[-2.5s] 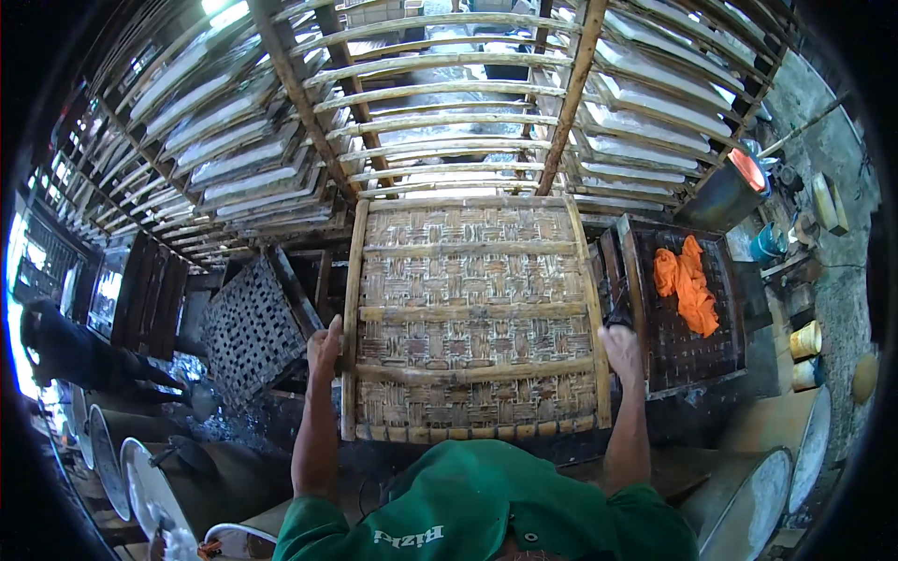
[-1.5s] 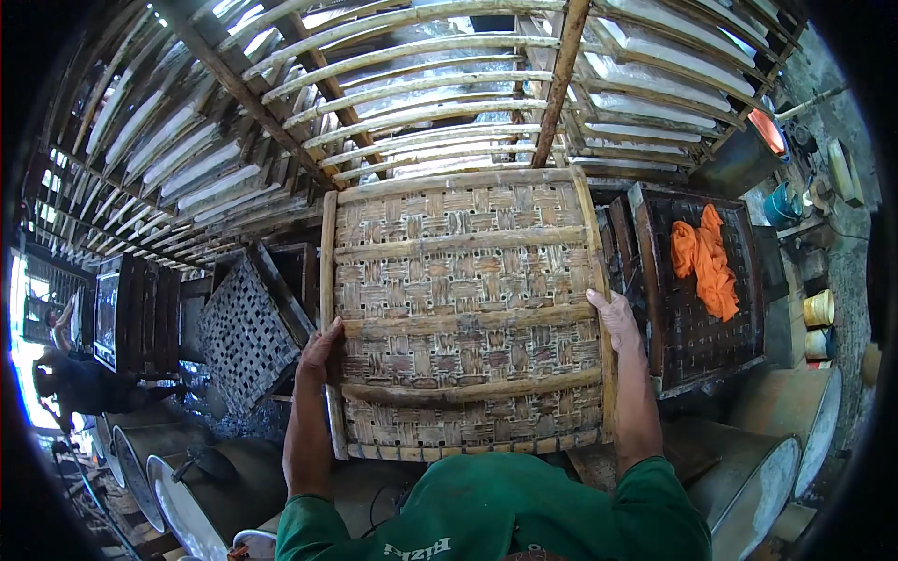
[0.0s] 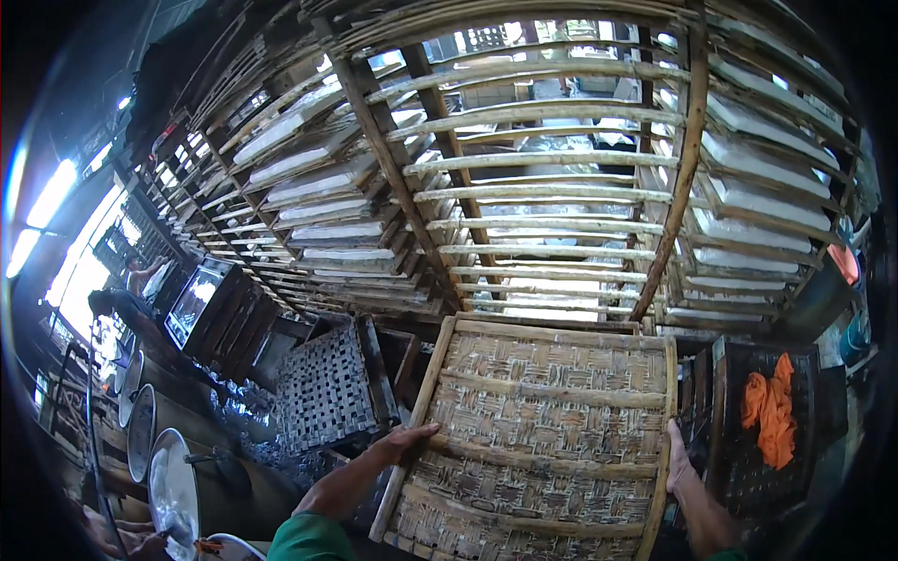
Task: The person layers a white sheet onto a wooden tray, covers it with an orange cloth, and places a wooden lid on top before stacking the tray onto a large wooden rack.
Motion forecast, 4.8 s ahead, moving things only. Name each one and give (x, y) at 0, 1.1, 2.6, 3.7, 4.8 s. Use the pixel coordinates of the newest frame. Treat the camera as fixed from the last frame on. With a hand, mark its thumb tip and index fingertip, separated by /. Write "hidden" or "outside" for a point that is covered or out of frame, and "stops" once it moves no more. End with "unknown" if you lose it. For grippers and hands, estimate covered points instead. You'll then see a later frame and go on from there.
reddish-brown wooden lid: hidden outside (559, 445) (537, 436) (537, 436)
bamboo tray with white tofu sheet: hidden hidden (556, 456) (528, 436) (528, 436)

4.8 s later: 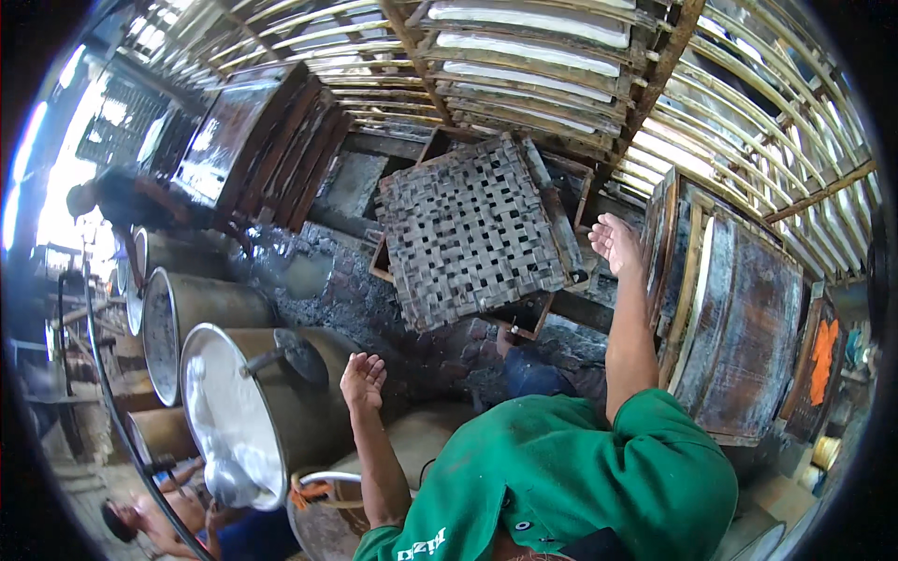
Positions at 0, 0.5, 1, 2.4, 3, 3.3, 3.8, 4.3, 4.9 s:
wooden mold frame with grey woven mat: (474, 231) (474, 231) (479, 231) (471, 225) (436, 209) (414, 214) (456, 235) (498, 239) (490, 247)
left hand: (352, 354)/(365, 355) (378, 279)/(384, 292) (397, 277)/(399, 276) (377, 301)/(386, 282) (478, 286)/(441, 281) (460, 266)/(424, 267) (415, 255)/(384, 251) (446, 266)/(419, 267) (435, 266)/(411, 264)
right hand: (606, 217)/(600, 221) (584, 224)/(589, 236) (607, 240)/(603, 244) (543, 194)/(547, 195) (525, 192)/(540, 181) (494, 164)/(512, 154) (487, 185)/(491, 171) (523, 271)/(526, 267) (465, 250)/(464, 224)

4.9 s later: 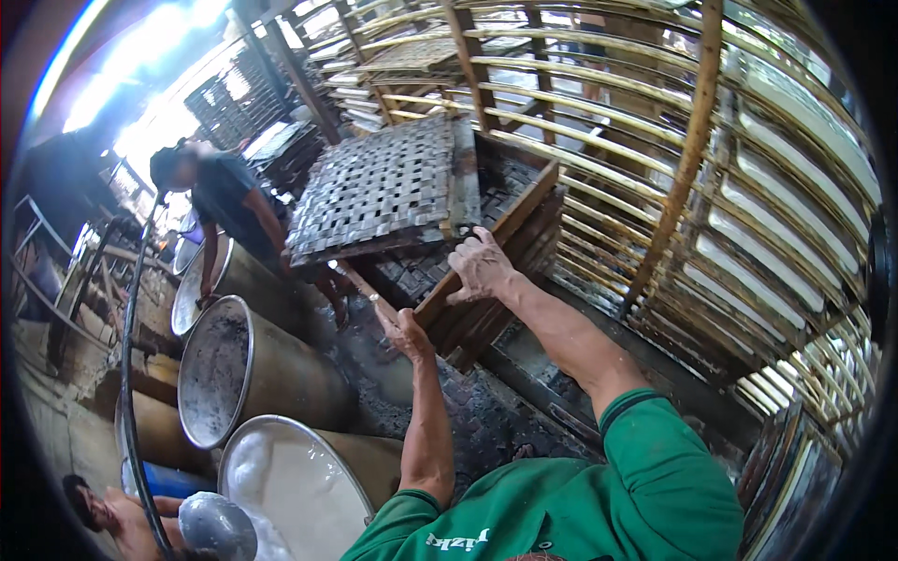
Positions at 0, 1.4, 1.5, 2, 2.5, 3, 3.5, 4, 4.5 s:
wooden mold frame with grey woven mat: (407, 203) (384, 201) stops
reddish-brown wooden lid: (807, 498) (807, 498) (807, 498) (807, 498) (807, 498) (807, 498) (800, 517) hidden (719, 496)
left hand: (401, 310)/(376, 301) (557, 460)/(554, 454) (570, 459)/(569, 452) (707, 440)/(701, 445) (778, 529)/(772, 527) unknown
right hand: (448, 300)/(459, 263) outside outside outside unknown

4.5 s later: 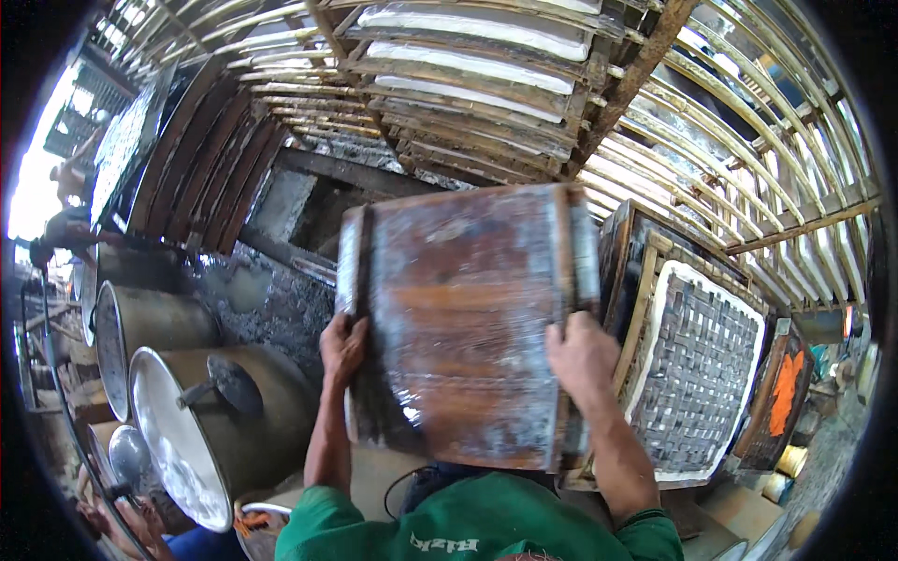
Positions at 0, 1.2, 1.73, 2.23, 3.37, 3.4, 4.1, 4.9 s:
reddish-brown wooden lid: (463, 325) (445, 276) (445, 276) (445, 276) hidden hidden hidden hidden
grey woven mat: (697, 372) (697, 372) (697, 372) (689, 375) (434, 258) stops
left hand: (367, 320)/(360, 323) (490, 392)/(490, 386) (628, 401)/(616, 393) (639, 372)/(619, 381) (421, 325)/(409, 306) (429, 324)/(423, 311) (607, 353)/(591, 358) (620, 305)/(610, 317)
right hand: (557, 329)/(575, 335) (523, 425)/(524, 403) (666, 505)/(669, 497) (641, 488)/(645, 486) (650, 503)/(653, 498) (653, 502)/(655, 498) (726, 437)/(715, 440) (734, 444)/(716, 450)

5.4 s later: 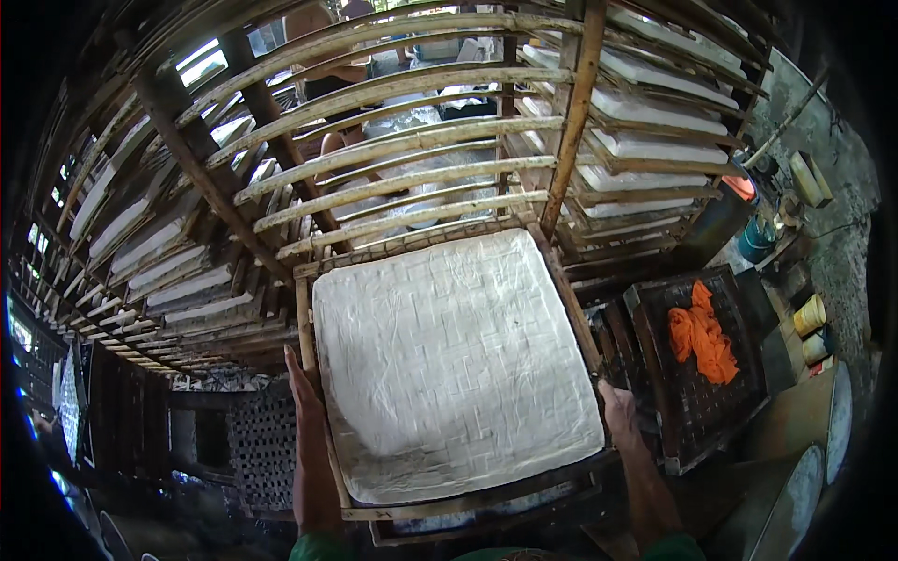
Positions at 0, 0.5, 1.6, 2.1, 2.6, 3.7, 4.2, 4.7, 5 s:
bamboo tray with white tofu sheet: (452, 367) (439, 313) (411, 220) (325, 212) stops
dark white-stained wooden lid: (477, 516) (477, 516) (477, 516) (477, 516) (477, 516) (474, 440) (473, 440) (533, 440) (541, 428)
left hand: (286, 353)/(299, 345) (321, 411)/(330, 410) (303, 273)/(309, 288) (303, 305)/(286, 311) (357, 536)/(350, 533) (476, 485)/(474, 467) (401, 474)/(371, 469) (355, 480)/(357, 461) (383, 390)/(405, 393)
right hand: (604, 382)/(601, 402) (576, 297)/(576, 316) (521, 224)/(530, 216) (531, 249)/(537, 241) (587, 470)/(590, 472) (598, 450)/(592, 454) (588, 435)/(576, 435) (626, 463)/(629, 461) (633, 485)/(628, 484)

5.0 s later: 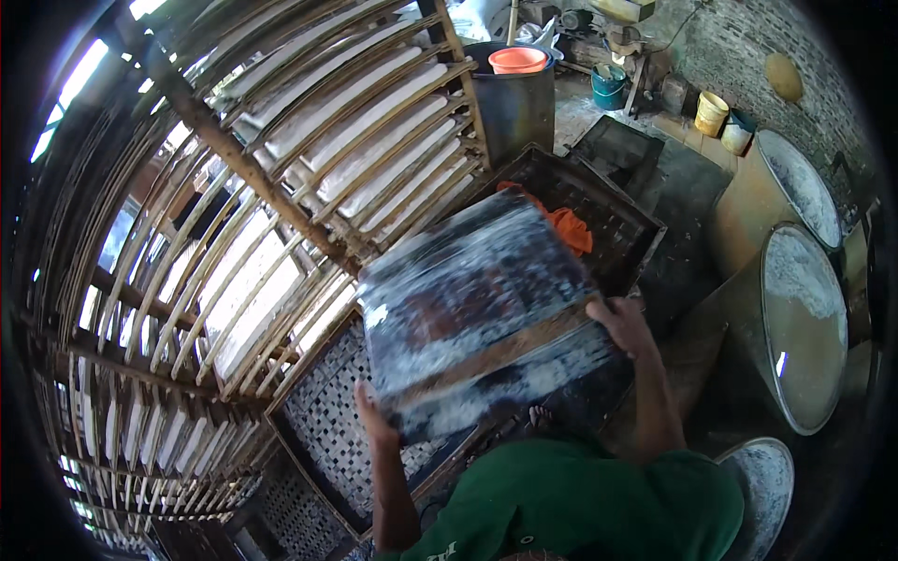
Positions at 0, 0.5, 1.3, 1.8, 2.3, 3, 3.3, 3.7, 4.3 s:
dark white-stained wooden lid: (484, 316) (518, 244) (483, 326) stops
grey woven mat: (344, 421) (344, 421) (344, 421) (340, 416) (316, 420) (515, 226) (531, 243) stops
left hand: (362, 383)/(381, 378) (457, 327)/(443, 332) (345, 482)/(342, 491) (337, 480)/(339, 491) (285, 491)/(284, 480) (477, 373)/(469, 369) (414, 456)/(410, 456) (375, 482)/(363, 479) (321, 517)/(327, 522)
right hand: (593, 304)/(598, 313) (631, 247)/(641, 243) (421, 410)/(424, 414) (415, 423)/(420, 427) (431, 431)/(434, 436) (567, 261)/(561, 263) (607, 285)/(601, 286) (457, 362)/(455, 356) (283, 435)/(291, 443)

